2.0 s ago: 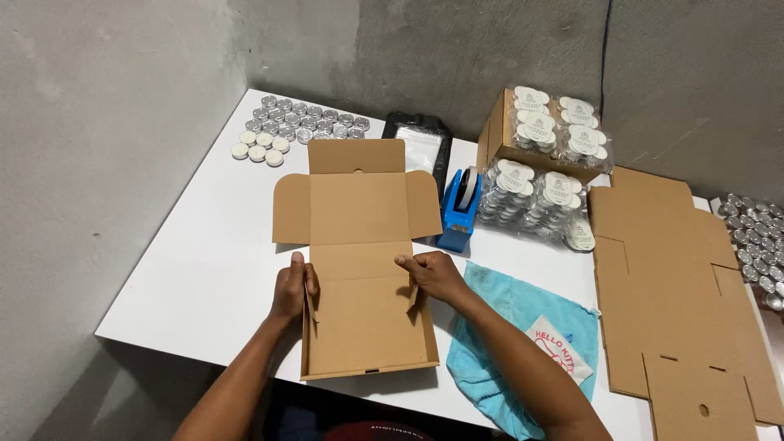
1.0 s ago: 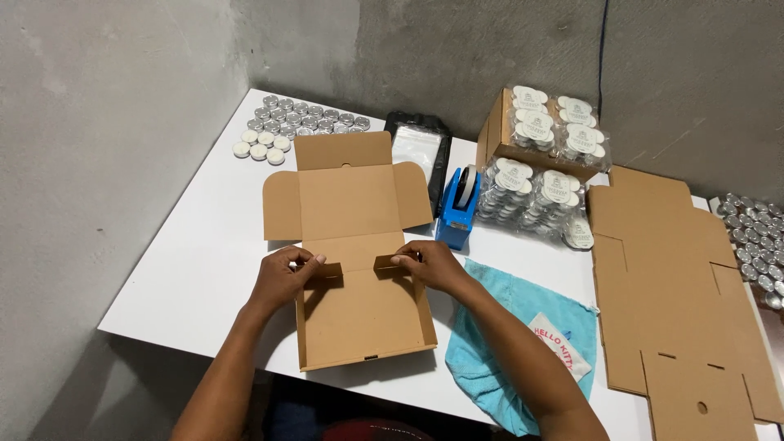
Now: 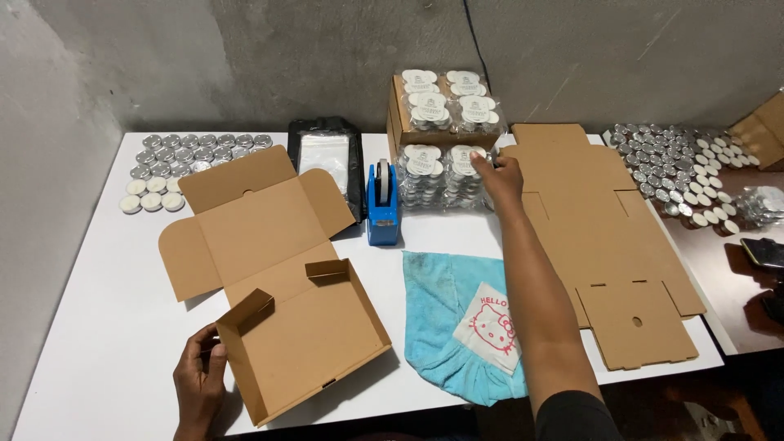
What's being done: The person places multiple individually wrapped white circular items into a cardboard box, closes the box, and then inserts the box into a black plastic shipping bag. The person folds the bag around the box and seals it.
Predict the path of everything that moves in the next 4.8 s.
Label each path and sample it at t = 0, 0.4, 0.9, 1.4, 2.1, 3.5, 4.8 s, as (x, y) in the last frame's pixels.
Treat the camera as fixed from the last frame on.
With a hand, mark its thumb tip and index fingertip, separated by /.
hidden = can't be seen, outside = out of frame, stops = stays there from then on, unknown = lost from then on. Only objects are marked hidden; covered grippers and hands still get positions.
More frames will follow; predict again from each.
wrapped pack of white tealights: (469, 160) (473, 162) (496, 176) (453, 193) (285, 354) (282, 371) (282, 371)
wrapped pack of white tealights: hidden hidden (463, 164) (463, 164) (463, 164) (463, 164) (490, 175)
right hand: (474, 154)/(494, 160) (476, 159)/(506, 171) (497, 173)/(503, 167) (464, 190)/(467, 181) (302, 336)/(297, 326) (426, 199)/(428, 200) (494, 172)/(499, 169)

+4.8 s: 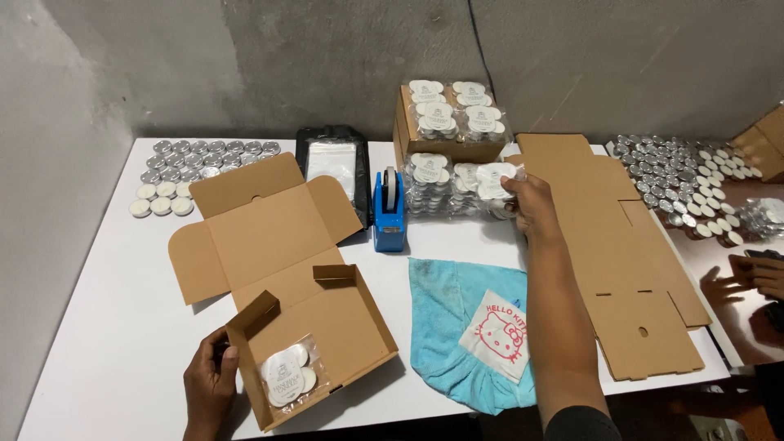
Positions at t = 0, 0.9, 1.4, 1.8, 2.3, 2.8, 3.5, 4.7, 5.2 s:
wrapped pack of white tealights: (496, 183) (342, 313) (348, 351) stops
wrapped pack of white tealights: (466, 179) (466, 179) (466, 179) (466, 179) (466, 179) (472, 179) (488, 201) (288, 383) (290, 379)
right hand: (501, 180)/(506, 177) (354, 307)/(347, 289) (365, 339)/(355, 324) (362, 321)/(366, 332) (467, 182)/(466, 179) (473, 178)/(491, 181) (487, 200)/(496, 195) (310, 376)/(306, 352) (379, 260)/(378, 256)

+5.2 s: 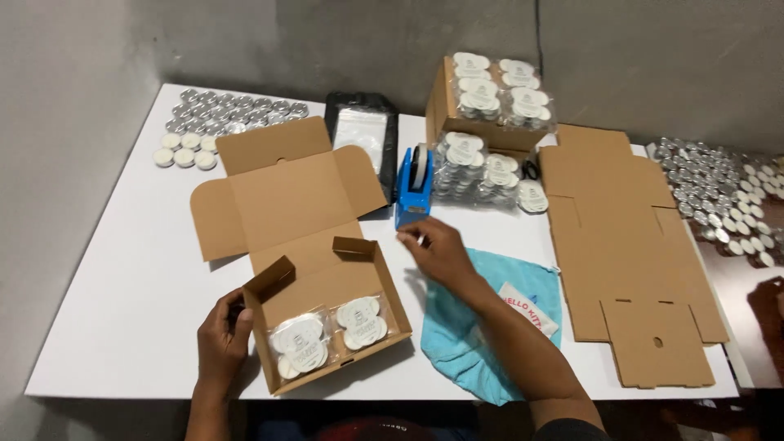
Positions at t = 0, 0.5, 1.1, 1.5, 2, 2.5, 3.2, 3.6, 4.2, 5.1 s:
wrapped pack of white tealights: (500, 170) (499, 169) (505, 177) (522, 190) (499, 203) (365, 291) (357, 321) stops
right hand: (400, 236)/(399, 232) (502, 164)/(517, 169) (510, 175)/(525, 176) (523, 190)/(539, 195) (511, 200)/(520, 193) (379, 282)/(372, 260) (380, 309)/(370, 298) (373, 301)/(354, 285) (496, 189)/(495, 187) (500, 172)/(514, 175)

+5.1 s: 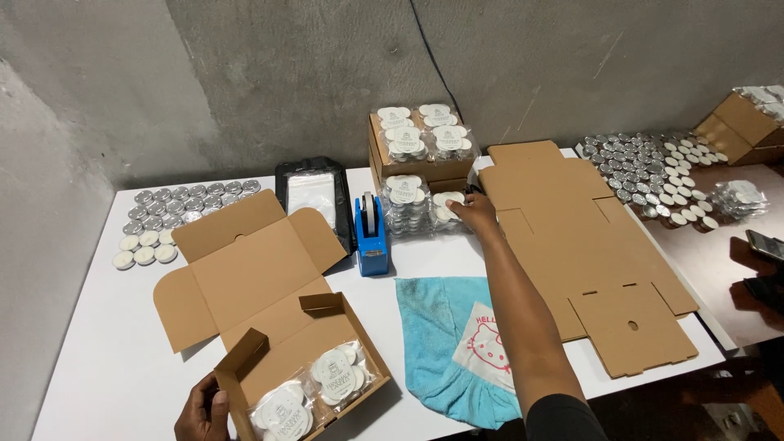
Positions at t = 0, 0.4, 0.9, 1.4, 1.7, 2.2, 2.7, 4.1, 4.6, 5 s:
wrapped pack of white tealights: (448, 206) (466, 221) (426, 250) (278, 345) (267, 367) stops
wrapped pack of white tealights: hidden (442, 210) (442, 210) (442, 210) (442, 210) (442, 210) hidden (456, 222) (477, 205) (365, 260)
right hand: (447, 201)/(462, 201) (462, 221)/(473, 217) (431, 243)/(432, 234) (289, 340)/(281, 319) (279, 360)/(266, 340) (277, 370)/(272, 338) (422, 208)/(422, 207) (452, 224)/(480, 210) (483, 199)/(492, 200) (377, 249)/(377, 241)

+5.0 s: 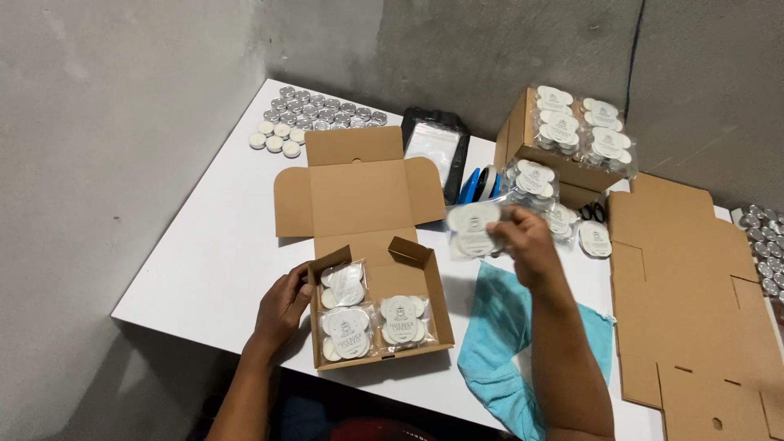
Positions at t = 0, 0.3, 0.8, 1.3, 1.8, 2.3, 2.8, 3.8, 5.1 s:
wrapped pack of white tealights: (475, 229) (365, 263) (342, 284) stops
wrapped pack of white tealights: (561, 220) (561, 220) (561, 220) (561, 220) (561, 220) (561, 220) (561, 221) (598, 226) (391, 282)
right hand: (490, 224)/(491, 217) (379, 265)/(381, 249) (352, 290)/(352, 253) (348, 290)/(356, 266) (435, 222)/(435, 216) (569, 220)/(568, 225) (546, 224)/(574, 241) (600, 234)/(609, 230) (409, 276)/(406, 275)

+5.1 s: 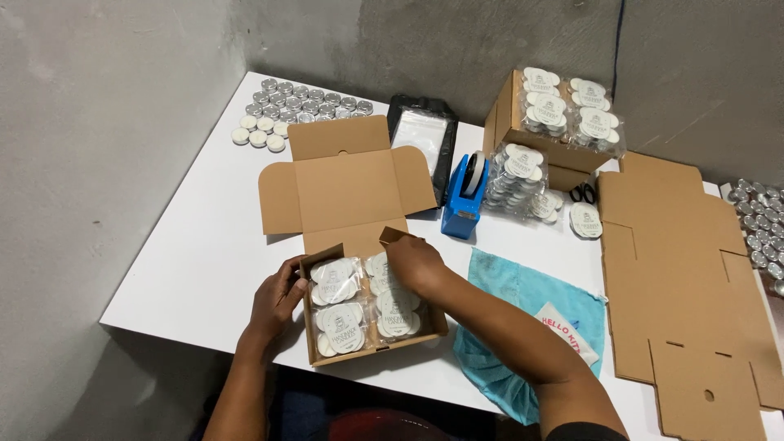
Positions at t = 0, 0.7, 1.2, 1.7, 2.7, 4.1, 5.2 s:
wrapped pack of white tealights: (546, 207) (546, 207) (546, 207) (548, 205) (558, 207) (384, 268) (386, 266)
right hand: (403, 267)/(400, 266) (473, 214)/(474, 205) (550, 211)/(557, 230) (539, 209)/(551, 223) (560, 209)/(564, 209) (400, 273)/(393, 251) (539, 164)/(558, 163)

